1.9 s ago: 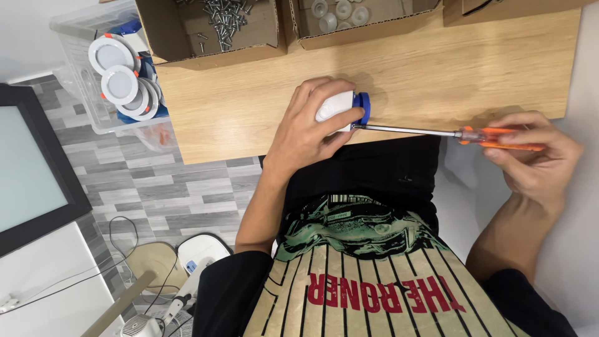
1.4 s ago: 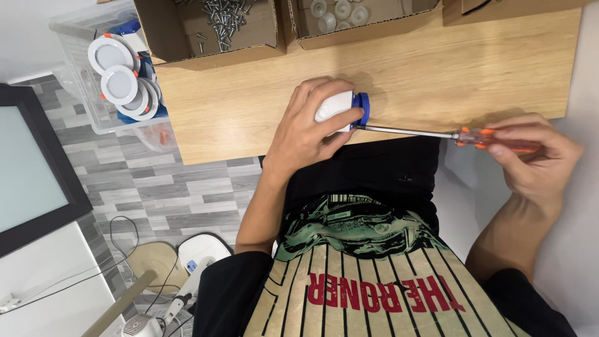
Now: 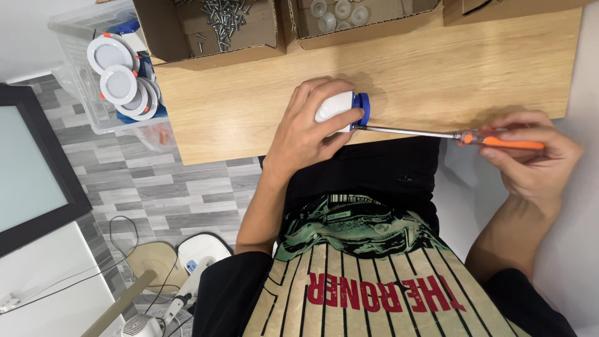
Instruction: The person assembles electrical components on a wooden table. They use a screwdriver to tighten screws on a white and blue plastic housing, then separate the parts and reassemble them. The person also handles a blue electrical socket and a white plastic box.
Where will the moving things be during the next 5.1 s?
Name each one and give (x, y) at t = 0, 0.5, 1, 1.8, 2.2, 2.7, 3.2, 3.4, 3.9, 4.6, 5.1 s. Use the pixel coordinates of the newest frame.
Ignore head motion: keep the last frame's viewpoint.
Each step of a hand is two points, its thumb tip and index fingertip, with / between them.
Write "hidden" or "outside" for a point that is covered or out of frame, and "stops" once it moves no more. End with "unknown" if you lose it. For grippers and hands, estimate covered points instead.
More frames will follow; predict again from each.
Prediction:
small metal screw: hidden hidden hidden hidden hidden hidden (357, 128) (357, 129) (356, 128) (360, 129) (333, 110)
left hand: (356, 121)/(360, 112) (357, 121)/(360, 112) (357, 121)/(360, 112) (358, 121)/(360, 112) (357, 121)/(360, 112) (358, 126)/(359, 114) (352, 127)/(358, 113) (353, 127)/(358, 114) (354, 126)/(358, 116) (362, 129)/(360, 125) (335, 121)/(334, 116)
right hand: (480, 153)/(503, 136) (488, 143)/(496, 135) (491, 142)/(498, 129) (486, 157)/(495, 126) (485, 147)/(500, 134) (484, 148)/(500, 136) (487, 146)/(502, 133) (503, 148)/(487, 126) (484, 156)/(502, 145) (497, 162)/(523, 159) (502, 149)/(521, 142)

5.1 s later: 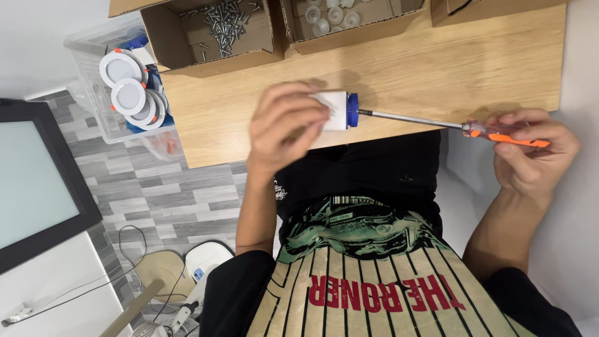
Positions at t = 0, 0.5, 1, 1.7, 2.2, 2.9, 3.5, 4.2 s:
orange-handled screwdriver: (470, 128) (479, 125) (478, 118) (475, 124) (472, 129) (464, 133) (460, 136) (458, 135)
white plastic box: (332, 110) (332, 110) (329, 113) (334, 124) (335, 118) stops
small metal screw: (327, 109) (209, 35) hidden hidden hidden hidden hidden hidden
left hand: (329, 119)/(327, 115) (207, 36)/(206, 40) (351, 124)/(336, 91) (370, 139)/(349, 113) (363, 126)/(354, 117) stops
right hand: (498, 145)/(516, 137) (510, 142)/(524, 130) (534, 121)/(525, 114) (538, 128)/(526, 117) (534, 131)/(526, 122) (526, 136)/(515, 123) (492, 147)/(501, 134) (487, 144)/(494, 122)

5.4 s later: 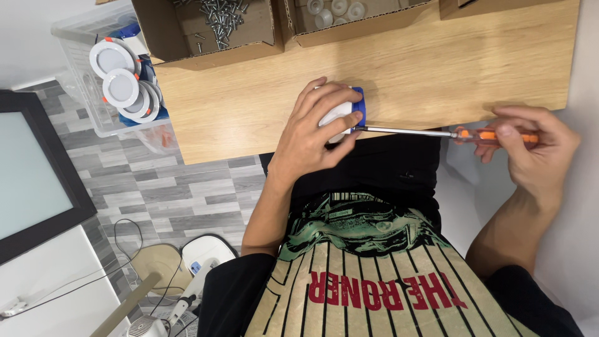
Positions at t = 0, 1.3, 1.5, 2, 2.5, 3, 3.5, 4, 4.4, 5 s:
orange-handled screwdriver: (461, 135) (462, 134) (465, 131) (466, 135) (473, 136) (479, 130) (490, 126) (484, 136) (479, 131) (481, 123)
white plastic box: (336, 113) (336, 115) (336, 115) (336, 115) (336, 117) (336, 121) (339, 132) (339, 140) (341, 142) (343, 135)
left hand: (361, 127)/(359, 119) (353, 130)/(356, 122) (352, 130)/(355, 122) (353, 128)/(355, 123) (355, 128)/(357, 123) (353, 131)/(356, 127) (354, 127)/(356, 124) (354, 128)/(355, 131) (354, 129)/(358, 129) (356, 122)/(357, 126)
right hand: (499, 122)/(498, 110) (500, 122)/(496, 117) (493, 139)/(509, 124) (500, 137)/(502, 125) (498, 153)/(518, 146) (510, 141)/(531, 145) (528, 129)/(566, 127) (520, 139)/(558, 130) (542, 120)/(540, 117) (502, 127)/(523, 136)

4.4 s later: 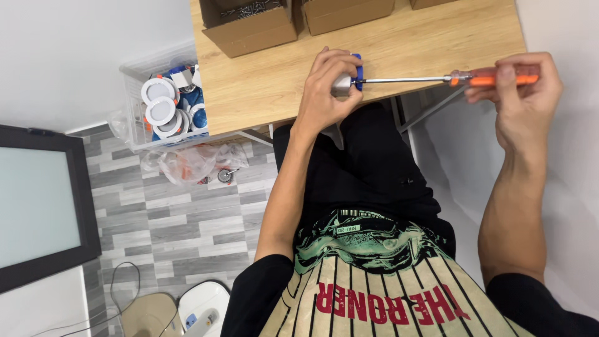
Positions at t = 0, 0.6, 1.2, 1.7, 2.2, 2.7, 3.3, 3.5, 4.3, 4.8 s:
orange-handled screwdriver: (456, 79) (455, 75) (448, 73) (456, 60) (448, 34) (426, 35) (419, 45) (420, 43) (420, 32) (420, 32)
white plastic box: (342, 82) (344, 83) (341, 79) (342, 76) (341, 64) (341, 64) (345, 92) (336, 89) stops
blue socket with flip lid: (358, 72) (358, 73) (353, 70) (357, 74) (356, 73) (356, 73) (356, 90) (363, 84) (360, 127) (281, 124)
black rubber gasket: hidden hidden hidden hidden hidden hidden hidden hidden (375, 127) (374, 148)
small metal screw: (354, 81) (355, 83) (350, 80) (354, 84) (336, 59) hidden hidden hidden hidden hidden
left hand: (353, 85)/(356, 80) (355, 85)/(355, 84) (351, 82)/(352, 79) (356, 83)/(355, 83) (335, 63)/(335, 60) outside/(237, 7) (362, 105)/(362, 72) (378, 96)/(368, 67) (358, 146)/(368, 123) (287, 149)/(278, 129)
right hand: (503, 60)/(503, 65) (477, 83)/(494, 83) (467, 80)/(481, 76) (483, 60)/(504, 53) (478, 28)/(493, 26) (444, 35)/(462, 27) (433, 52)/(446, 46) (434, 50)/(446, 45) (377, 116)/(373, 108) (389, 127)/(384, 132)

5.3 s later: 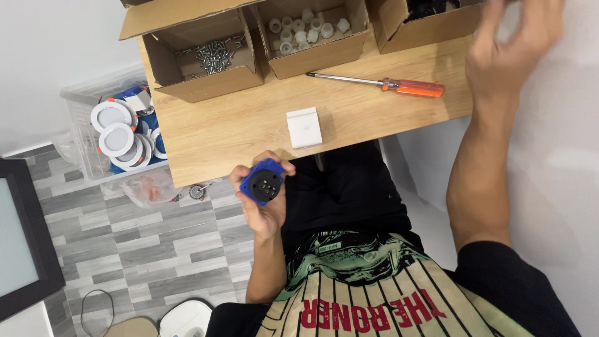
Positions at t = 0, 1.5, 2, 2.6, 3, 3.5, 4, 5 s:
orange-handled screwdriver: (386, 84) (331, 190) (333, 187) (331, 192) (328, 195) (326, 199) (324, 194) (319, 204)
blue socket with flip lid: (264, 183) (290, 181) (297, 183) (298, 183) (293, 185) (295, 185) (285, 183) (291, 182)
left hand: (238, 192)/(252, 174) (266, 175)/(294, 166) (274, 175)/(305, 169) (280, 171)/(309, 171) (273, 171)/(304, 173) (277, 173)/(307, 174) (265, 171)/(297, 171) (273, 170)/(303, 172)
right hand: outside (351, 194)/(330, 189) (353, 187)/(333, 187) (343, 199)/(328, 190) (346, 198)/(329, 193) (339, 203)/(323, 197) (339, 200)/(324, 192) (333, 211)/(317, 203)

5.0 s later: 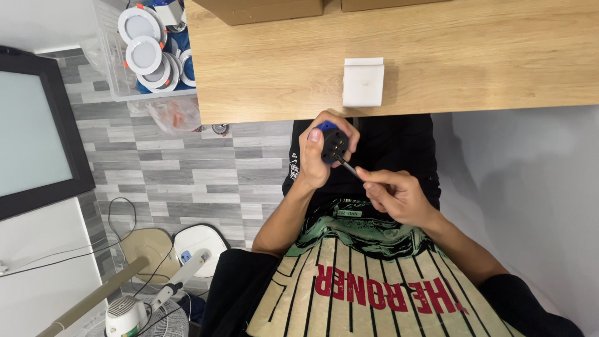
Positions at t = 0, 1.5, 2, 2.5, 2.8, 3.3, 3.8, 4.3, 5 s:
orange-handled screwdriver: (358, 175) (503, 64) stops
blue socket with flip lid: (332, 143) (359, 153) (372, 151) (373, 152) (370, 156) (370, 157) (367, 156) (370, 160) (359, 155)
left hand: (317, 127)/(349, 134) (370, 182)/(355, 127) (378, 176)/(367, 124) (379, 177)/(369, 123) (370, 181)/(370, 130) (361, 179)/(372, 134) (359, 181)/(365, 132) (362, 185)/(366, 135) (366, 179)/(361, 133)
right hand: (369, 184)/(354, 172) (414, 127)/(420, 115) (369, 179)/(377, 143) (381, 171)/(385, 136) (426, 127)/(401, 127) (418, 112)/(400, 133) (397, 177)/(392, 144) (367, 184)/(380, 152) (379, 166)/(387, 127)

